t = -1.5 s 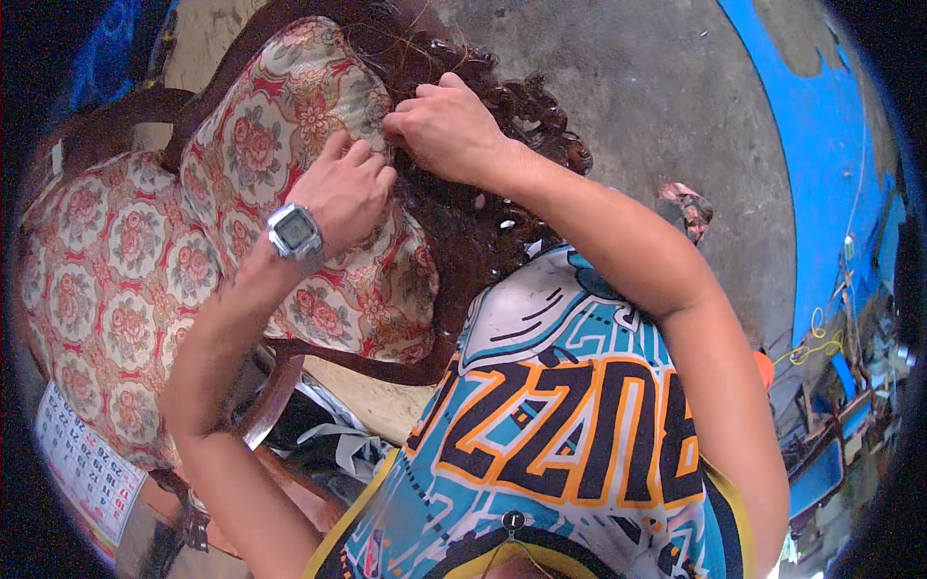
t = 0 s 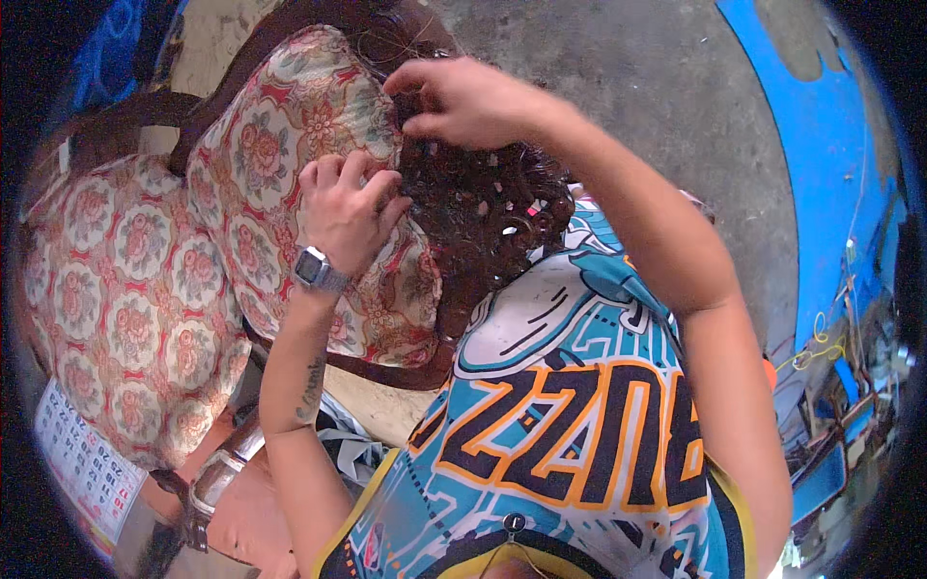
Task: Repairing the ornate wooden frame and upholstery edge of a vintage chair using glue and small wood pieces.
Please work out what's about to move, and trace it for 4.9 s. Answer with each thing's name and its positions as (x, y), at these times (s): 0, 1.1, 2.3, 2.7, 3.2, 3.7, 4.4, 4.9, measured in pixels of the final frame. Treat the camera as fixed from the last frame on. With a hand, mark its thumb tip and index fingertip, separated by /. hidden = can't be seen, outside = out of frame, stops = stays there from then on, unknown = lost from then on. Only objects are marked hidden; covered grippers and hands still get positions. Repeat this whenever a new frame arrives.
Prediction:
sewing needle with golden-brown thread: (388, 90) hidden (590, 79) (511, 142) (584, 347) (826, 294) (417, 227) (409, 219)
left hand: (399, 201)/(392, 181) (369, 475)/(396, 435) (287, 549)/(279, 531) outside/(283, 554) (567, 383)/(534, 346) (361, 264)/(357, 232) (421, 326)/(422, 299) (439, 331)/(443, 304)
right hand: (409, 128)/(390, 84) (489, 8)/outside (632, 21)/(617, 51) (533, 165)/(525, 118) (700, 368)/(663, 396) (846, 291)/(840, 288) (411, 214)/(424, 233) (407, 214)/(418, 234)

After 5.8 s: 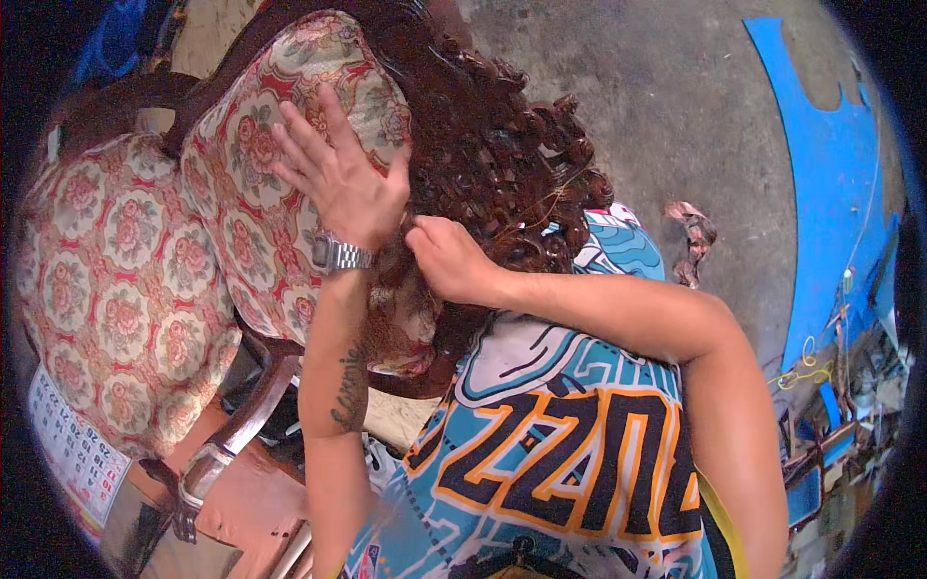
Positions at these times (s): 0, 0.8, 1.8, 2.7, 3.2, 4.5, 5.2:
sewing needle with golden-brown thread: (410, 224) (410, 233) (404, 220) (405, 205) (406, 201) (667, 91) (378, 147)
left hand: (404, 149)/(323, 86) (384, 189)/(321, 135) (385, 192)/(392, 177) (389, 188)/(390, 171) (398, 190)/(402, 175) (389, 167)/(312, 135) (387, 172)/(307, 185)
right hand: (411, 229)/(418, 238) (411, 236)/(424, 251) (404, 226)/(407, 219) (406, 217)/(412, 218) (402, 210)/(405, 208) (667, 83)/(631, 89) (391, 158)/(359, 138)

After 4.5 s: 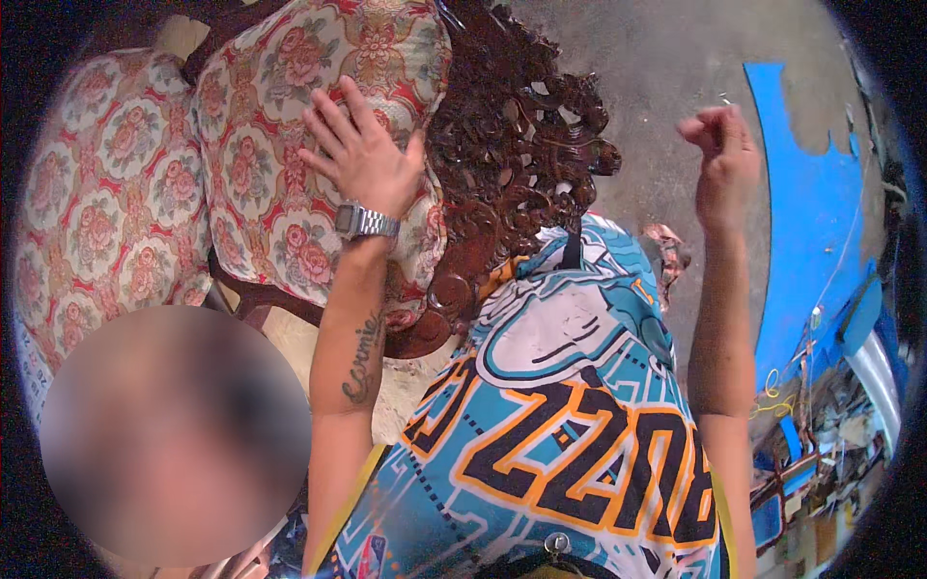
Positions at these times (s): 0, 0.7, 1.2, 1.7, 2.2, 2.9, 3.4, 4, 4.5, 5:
sewing needle with golden-brown thread: (721, 106) (407, 110) (405, 123) outside hidden (884, 373) (857, 384) (830, 408) (848, 382) (849, 361)
left hand: (414, 134)/(342, 79) (409, 141)/(318, 138) (399, 147)/(320, 145) (400, 145)/(326, 122) (404, 139)/(332, 101) (385, 133)/(333, 91) (381, 138)/(344, 88) (599, 156)/(643, 112) (725, 204)/(736, 175) (807, 308)/(835, 296)
right hand: (723, 99)/(688, 98) (419, 125)/(388, 96) (409, 126)/(372, 102) outside unknown

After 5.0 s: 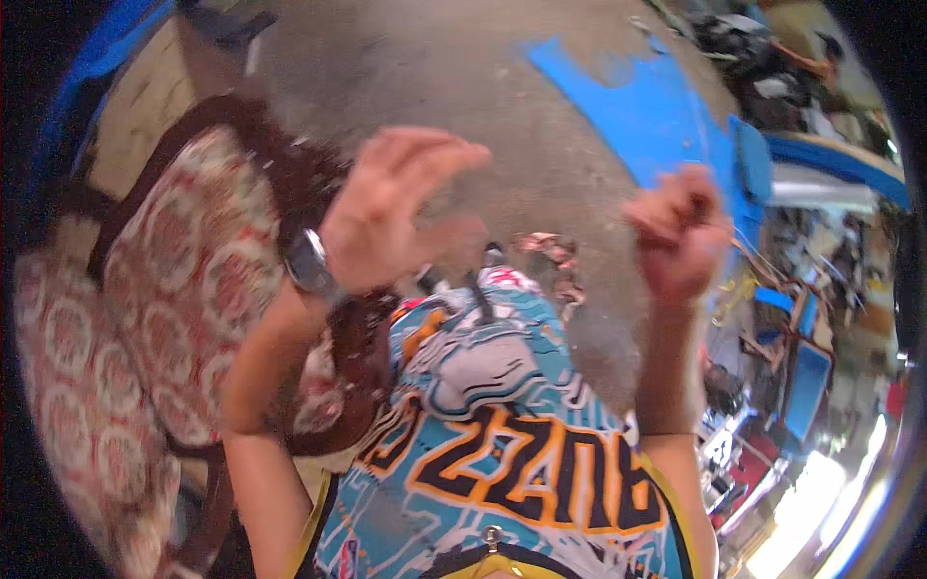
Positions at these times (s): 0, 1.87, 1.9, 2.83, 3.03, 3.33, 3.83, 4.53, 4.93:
sewing needle with golden-brown thread: (652, 195) (301, 285) (303, 286) (559, 78) (732, 44) (793, 150) (631, 107) (283, 224) (285, 225)
left hand: (464, 215)/(476, 161) (264, 262)/(236, 215) (260, 256)/(211, 200) (273, 268)/(198, 258) (271, 262)/(195, 268) (274, 261)/(197, 270) (267, 260)/(195, 262) (266, 267)/(197, 252) (265, 265)/(197, 251)
right hand: (714, 176)/(698, 208) (293, 289)/(298, 295) (294, 288)/(299, 295) (582, 79)/(565, 84) (722, 49)/(726, 37) (785, 150)/(789, 147) (631, 119)/(629, 120) (284, 225)/(291, 217) (287, 226)/(292, 219)

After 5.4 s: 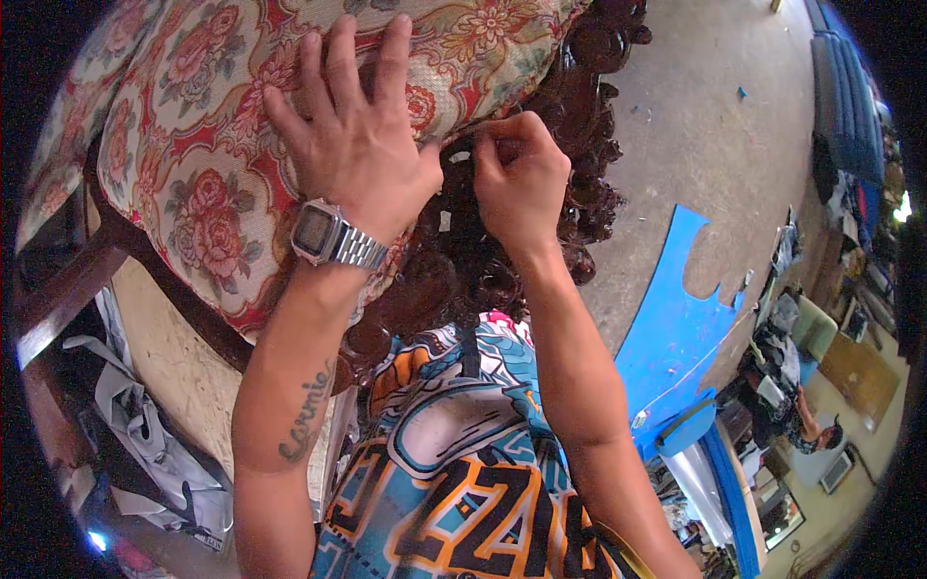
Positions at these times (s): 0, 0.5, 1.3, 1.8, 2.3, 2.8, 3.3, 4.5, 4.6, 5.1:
sewing needle with golden-brown thread: (469, 135) (463, 131) (450, 137) (472, 115) (465, 117) (456, 124) (476, 95) (619, 269) (625, 276) (582, 463)
right hand: (484, 128)/(493, 134) (480, 132)/(483, 140) (466, 143)/(481, 147) (479, 116)/(493, 122) (478, 113)/(489, 114) (470, 152)/(474, 134) (472, 96)/(475, 100) (622, 275)/(608, 288) (628, 283)/(611, 299) (583, 460)/(578, 466)

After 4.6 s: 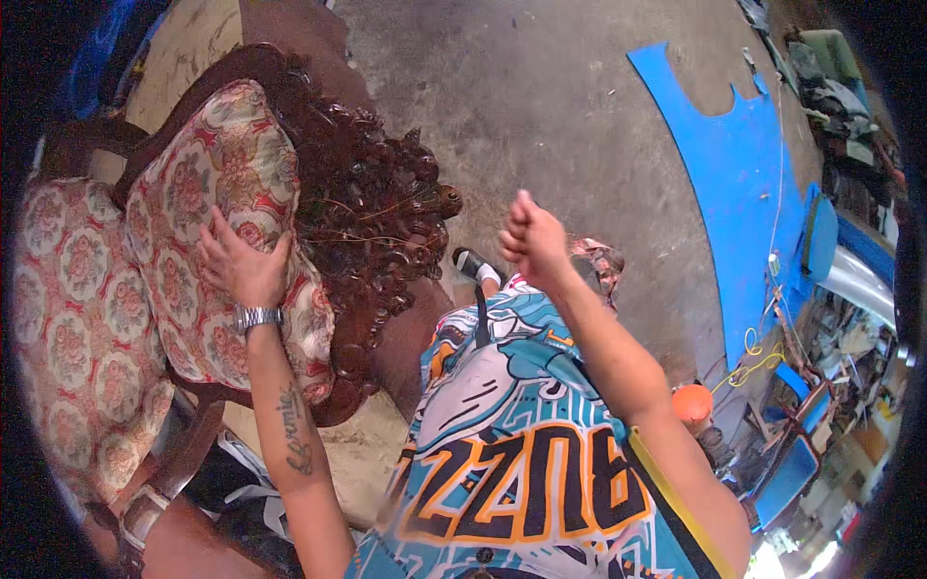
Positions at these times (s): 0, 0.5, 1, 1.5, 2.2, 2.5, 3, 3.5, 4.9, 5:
sewing needle with golden-brown thread: (521, 195) (693, 366) hidden hidden (557, 268) (295, 207) (286, 198) (281, 206) (283, 215) (286, 206)
right hand: (530, 197)/(527, 223) (690, 364)/(692, 371) (662, 460)/(663, 467) (658, 462)/(658, 468) (586, 294)/(577, 282) (300, 209)/(310, 201) (288, 199)/(298, 191) (284, 199)/(296, 194) (289, 212)/(291, 199) (285, 217)/(291, 201)

